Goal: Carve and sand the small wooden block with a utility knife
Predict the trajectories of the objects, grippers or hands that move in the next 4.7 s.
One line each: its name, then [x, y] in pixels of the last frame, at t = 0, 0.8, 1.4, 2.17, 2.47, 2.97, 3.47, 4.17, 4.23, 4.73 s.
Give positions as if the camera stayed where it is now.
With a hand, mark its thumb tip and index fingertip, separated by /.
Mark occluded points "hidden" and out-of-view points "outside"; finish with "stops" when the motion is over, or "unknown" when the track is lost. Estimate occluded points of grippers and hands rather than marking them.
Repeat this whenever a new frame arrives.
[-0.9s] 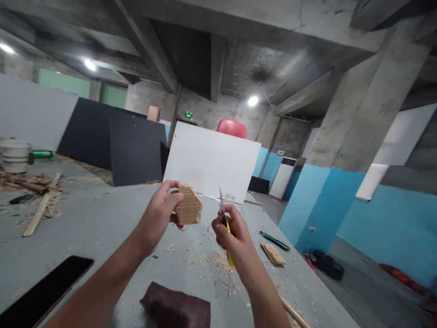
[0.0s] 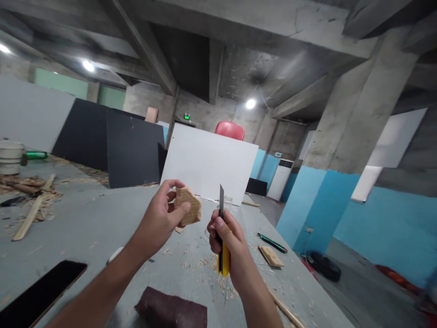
small carved wooden block: [188, 207] [189, 206] [198, 215] [194, 219] [192, 222] [195, 225] [196, 222] [190, 223] [193, 223] [192, 217]
yellow utility knife: [223, 231] [214, 235] [210, 227] [202, 231] [211, 254] [213, 262] [213, 249] [207, 253] [210, 253] [206, 239]
left hand: [193, 200]/[183, 188] [195, 208]/[185, 201] [203, 228]/[208, 216] [201, 238]/[208, 219] [208, 253]/[217, 224] [216, 254]/[214, 243] [220, 244]/[208, 248] [209, 249]/[205, 241] [212, 249]/[207, 246] [211, 230]/[199, 237]
right hand: [215, 215]/[212, 221] [208, 215]/[203, 230] [204, 220]/[204, 235] [202, 225]/[197, 245] [203, 234]/[201, 247] [207, 239]/[207, 249] [209, 227]/[204, 246] [201, 230]/[199, 248] [203, 229]/[202, 247] [203, 218]/[201, 239]

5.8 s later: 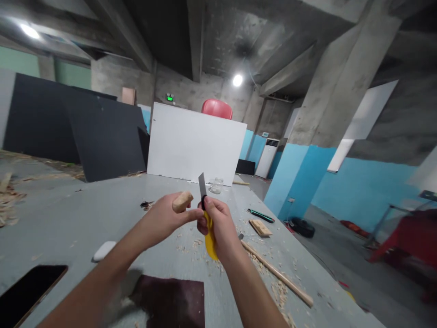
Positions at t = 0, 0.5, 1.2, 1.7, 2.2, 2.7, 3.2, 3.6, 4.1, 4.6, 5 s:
small carved wooden block: [182, 201] [180, 208] [187, 207] [174, 199] [182, 202] [188, 206] [174, 200] [179, 207] [185, 210] [185, 208] [175, 207]
yellow utility knife: [208, 218] [200, 233] [209, 230] [224, 214] [208, 229] [209, 227] [222, 214] [203, 233] [203, 229] [213, 217] [211, 217]
left hand: [204, 211]/[185, 214] [198, 230]/[190, 229] [206, 228]/[182, 226] [199, 211]/[171, 206] [197, 225]/[183, 205] [200, 221]/[183, 216] [196, 215]/[173, 208] [196, 228]/[180, 218] [202, 226]/[180, 223] [206, 217]/[184, 220] [176, 181]/[191, 214]
right hand: [203, 194]/[201, 213] [190, 209]/[190, 229] [200, 214]/[212, 234] [214, 195]/[215, 215] [198, 214]/[205, 236] [199, 213]/[209, 233] [212, 196]/[215, 215] [193, 216]/[200, 235] [194, 216]/[204, 232] [203, 197]/[205, 216] [205, 194]/[204, 215]

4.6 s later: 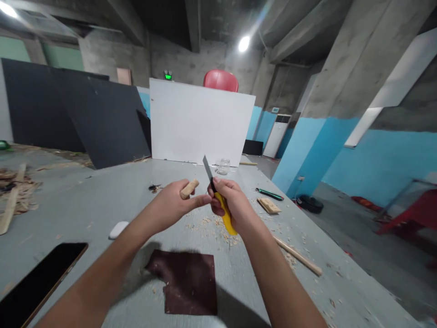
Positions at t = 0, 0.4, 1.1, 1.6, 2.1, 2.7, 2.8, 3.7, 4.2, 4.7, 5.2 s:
small carved wooden block: [189, 189] [178, 188] [162, 176] [168, 182] [174, 187] [176, 182] [180, 179] [193, 178] [203, 173] [205, 172] [206, 170]
yellow utility knife: [219, 197] [217, 197] [221, 197] [218, 202] [209, 206] [216, 200] [216, 201] [218, 200] [226, 199] stops
left hand: [212, 197]/[189, 201] [176, 160]/[195, 195] [163, 153]/[177, 180] [161, 150]/[193, 173] [167, 150]/[189, 178] [185, 185]/[188, 171] [187, 188]/[189, 170] [192, 174]/[178, 161] [191, 185]/[188, 168] [197, 188]/[200, 178] [197, 184]/[202, 189]
right hand: [208, 177]/[211, 196] [209, 173]/[210, 195] [215, 172]/[213, 197] [212, 174]/[210, 202] [201, 181]/[201, 206] [212, 175]/[206, 198] [212, 174]/[206, 197] [210, 175]/[206, 187] [211, 175]/[216, 185] stops

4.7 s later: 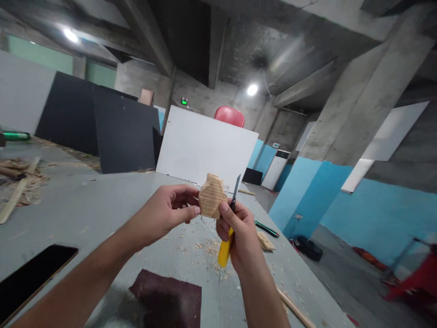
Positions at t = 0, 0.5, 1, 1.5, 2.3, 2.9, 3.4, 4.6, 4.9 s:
small carved wooden block: [212, 197] [213, 195] [207, 196] [205, 198] [192, 221] [190, 199] [196, 208] [196, 201] [200, 203]
yellow utility knife: [229, 223] [229, 224] [222, 224] [221, 225] [222, 224] [216, 231] [219, 240] [218, 220] [216, 231]
left hand: [204, 210]/[206, 201] [204, 207]/[207, 212] [197, 207]/[195, 216] [199, 212]/[198, 219] [203, 216]/[199, 212] [196, 199]/[198, 193] [205, 231]/[207, 207] [214, 217]/[204, 200] [216, 230]/[206, 205]
right hand: [220, 201]/[223, 212] [221, 199]/[222, 211] [213, 200]/[217, 214] [213, 200]/[216, 216] [203, 214]/[202, 221] [211, 214]/[212, 240] [210, 222]/[213, 242] [213, 201]/[213, 220] [207, 216]/[213, 234]

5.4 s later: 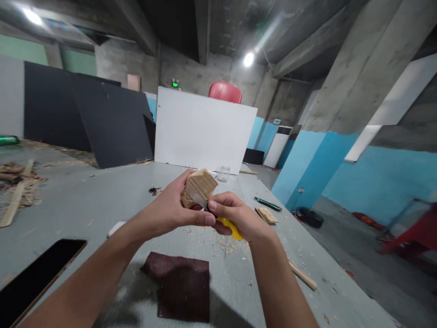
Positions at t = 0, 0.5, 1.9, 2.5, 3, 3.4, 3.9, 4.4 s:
small carved wooden block: [199, 189] [196, 192] [198, 200] [200, 198] [187, 188] [195, 197] [183, 191] [192, 191]
yellow utility knife: [217, 217] [220, 216] [214, 221] [215, 221] [203, 208] [210, 217] [199, 210] [206, 212]
left hand: [214, 223]/[209, 184] [210, 217]/[206, 173] [218, 226]/[219, 188] [220, 224]/[198, 215] [206, 206]/[190, 199] [213, 217]/[196, 212] [202, 208]/[189, 202] [208, 207]/[193, 202]
right hand: [208, 204]/[214, 222] [210, 199]/[215, 219] [206, 203]/[212, 227] [209, 206]/[218, 226] [197, 190]/[205, 213] [201, 204]/[212, 219] [190, 194]/[200, 212] [196, 195]/[205, 213]

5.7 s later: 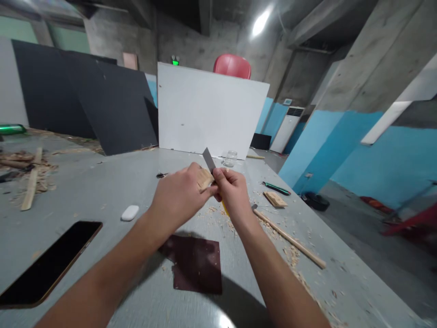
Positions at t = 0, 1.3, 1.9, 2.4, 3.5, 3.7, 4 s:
small carved wooden block: [204, 179] [204, 177] [198, 173] [203, 179] [205, 180] [205, 177] [202, 173]
yellow utility knife: [218, 184] [225, 203] [221, 192] [227, 202] [226, 200] stops
left hand: [217, 186]/[198, 180] [228, 204]/[206, 170] [216, 187]/[197, 174] [226, 203]/[207, 178] [228, 197]/[202, 183] [226, 195]/[202, 182] [221, 193]/[200, 183]
right hand: [211, 166]/[216, 186] [213, 187]/[226, 208] [211, 175]/[219, 194] [214, 185]/[226, 203] [216, 184]/[227, 203] [214, 183]/[226, 201] [211, 180]/[223, 202]

